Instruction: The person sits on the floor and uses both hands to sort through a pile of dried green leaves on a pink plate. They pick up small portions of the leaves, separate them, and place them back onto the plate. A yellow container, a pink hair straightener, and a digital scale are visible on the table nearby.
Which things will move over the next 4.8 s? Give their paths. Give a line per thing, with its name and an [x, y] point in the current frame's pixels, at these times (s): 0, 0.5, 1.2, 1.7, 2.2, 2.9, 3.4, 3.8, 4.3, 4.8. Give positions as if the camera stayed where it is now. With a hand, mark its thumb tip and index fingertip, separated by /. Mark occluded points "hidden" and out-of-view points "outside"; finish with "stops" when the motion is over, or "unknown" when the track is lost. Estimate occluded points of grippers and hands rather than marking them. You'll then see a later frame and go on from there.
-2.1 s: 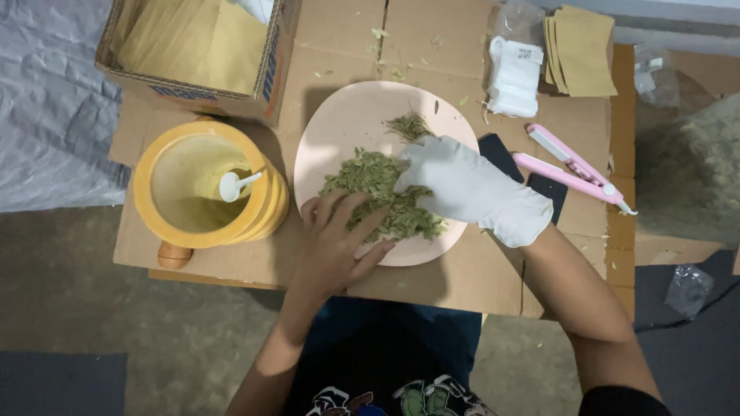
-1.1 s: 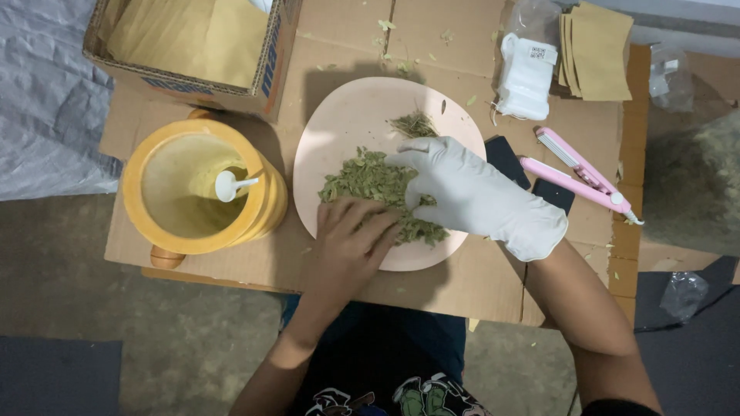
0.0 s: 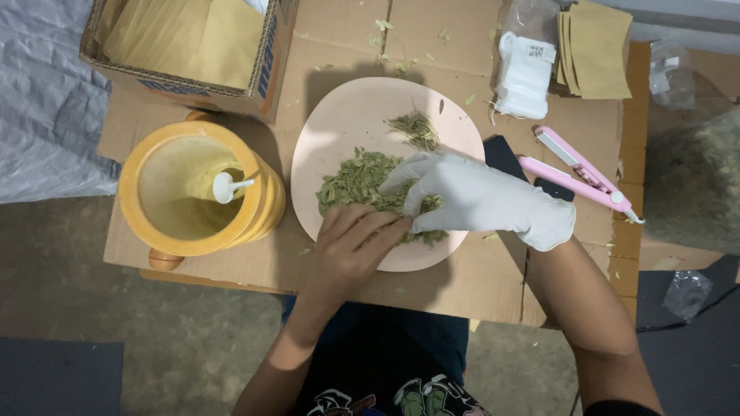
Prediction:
left hand: [405, 226]/[412, 223] [384, 213]/[389, 211] [379, 201]/[382, 193] [369, 244]/[370, 226] [361, 244]/[366, 232] [374, 242]/[370, 225] [386, 236]/[379, 218] [360, 231]/[357, 212] [368, 234]/[364, 220] [375, 242]/[367, 230]
right hand: [413, 231]/[410, 218] [419, 235]/[413, 214] [383, 204]/[385, 196] [435, 118]/[445, 118] [440, 118]/[442, 112] [430, 173]/[406, 172] [394, 196]/[402, 186] [397, 208]/[404, 198] [380, 202]/[383, 190] [386, 220]/[393, 207]

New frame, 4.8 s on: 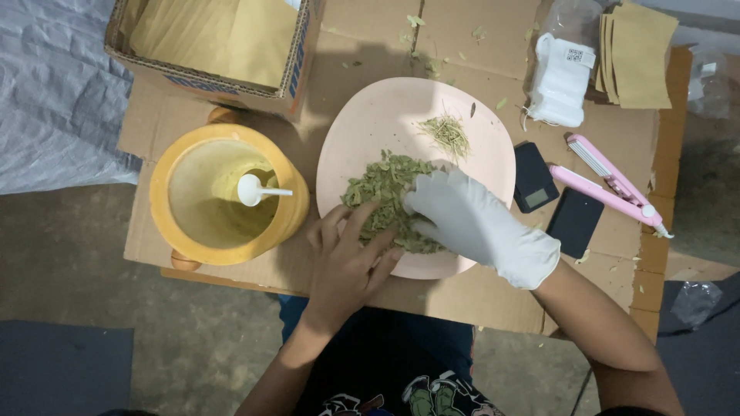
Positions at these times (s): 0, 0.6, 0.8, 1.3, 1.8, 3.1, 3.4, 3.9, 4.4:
pile of dried green leaves: [394, 200] [406, 204] [401, 201] [404, 202] [398, 200] [397, 197] [397, 197] [403, 200] [424, 213]
left hand: [403, 249]/[392, 234] [414, 263]/[405, 230] [416, 260]/[405, 231] [421, 264]/[417, 235] [420, 259]/[410, 232] [411, 233]/[415, 227] [416, 228]/[421, 228] [430, 228]/[435, 225] [440, 140]/[441, 135]
right hand: [409, 223]/[417, 209] [441, 216]/[442, 200] [423, 219]/[432, 201] [435, 211]/[450, 198] [422, 216]/[436, 200] [415, 230]/[425, 215] [420, 229]/[432, 211] [442, 226]/[447, 209] [594, 177]/[573, 155]

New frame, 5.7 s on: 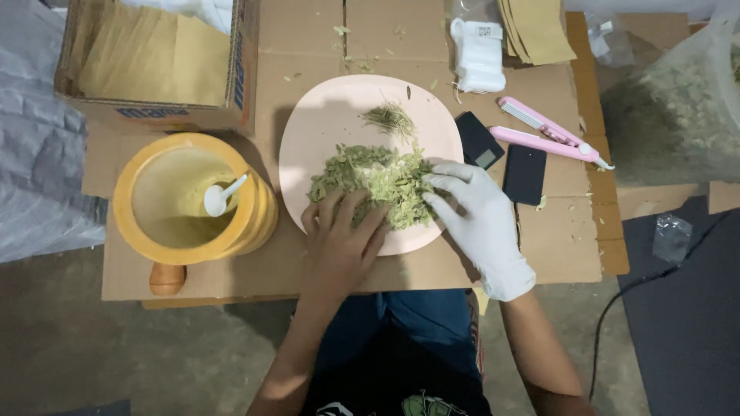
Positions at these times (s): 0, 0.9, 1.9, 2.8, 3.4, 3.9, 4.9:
left hand: [389, 226]/[386, 210] [388, 225]/[387, 210] [408, 197]/[405, 195] [401, 198]/[404, 197] [415, 196]/[419, 197] stops
right hand: [423, 193]/[426, 184] [421, 190]/[422, 189] [412, 196]/[415, 193] [411, 199]/[414, 193] [417, 196]/[417, 190] stops

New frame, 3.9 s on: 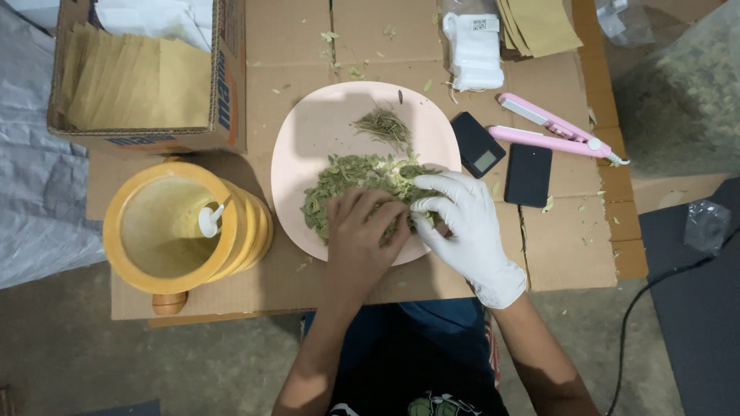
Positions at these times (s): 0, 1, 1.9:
pile of dried green leaves: [371, 192] [371, 193] [389, 210]
left hand: [403, 212]/[407, 210] [403, 211]/[408, 210] [384, 110]/[377, 114]
right hand: [410, 208]/[413, 203] [412, 211]/[414, 205] [433, 199]/[430, 197]

